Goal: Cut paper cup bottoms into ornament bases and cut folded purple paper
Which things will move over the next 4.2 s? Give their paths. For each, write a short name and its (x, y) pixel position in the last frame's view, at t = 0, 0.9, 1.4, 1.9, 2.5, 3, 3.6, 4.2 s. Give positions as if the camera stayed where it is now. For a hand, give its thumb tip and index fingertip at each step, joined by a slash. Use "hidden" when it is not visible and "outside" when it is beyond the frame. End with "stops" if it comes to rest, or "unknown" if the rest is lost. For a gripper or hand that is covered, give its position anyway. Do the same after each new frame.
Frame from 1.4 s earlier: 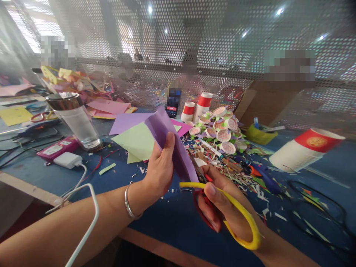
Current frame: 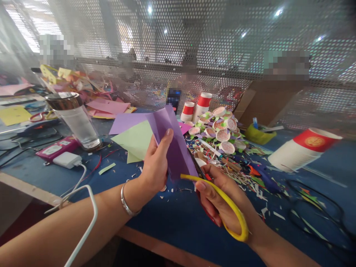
folded purple paper: (174, 144) (176, 149) (176, 148) (177, 149) (181, 152) (185, 155) (185, 156) (186, 159)
left hand: (175, 131)/(173, 135) (184, 146)/(179, 146) (185, 146)/(180, 148) (184, 147)/(181, 147) (189, 150)/(184, 150) (194, 153)/(191, 152) (196, 154)/(194, 154) (199, 157)/(199, 154)
right hand: (195, 181)/(198, 181) (198, 178)/(200, 178) (197, 178)/(199, 179) (196, 178)/(200, 178) (200, 176)/(203, 176) (204, 176)/(202, 178) (202, 175)/(200, 176) (201, 176)/(201, 176)

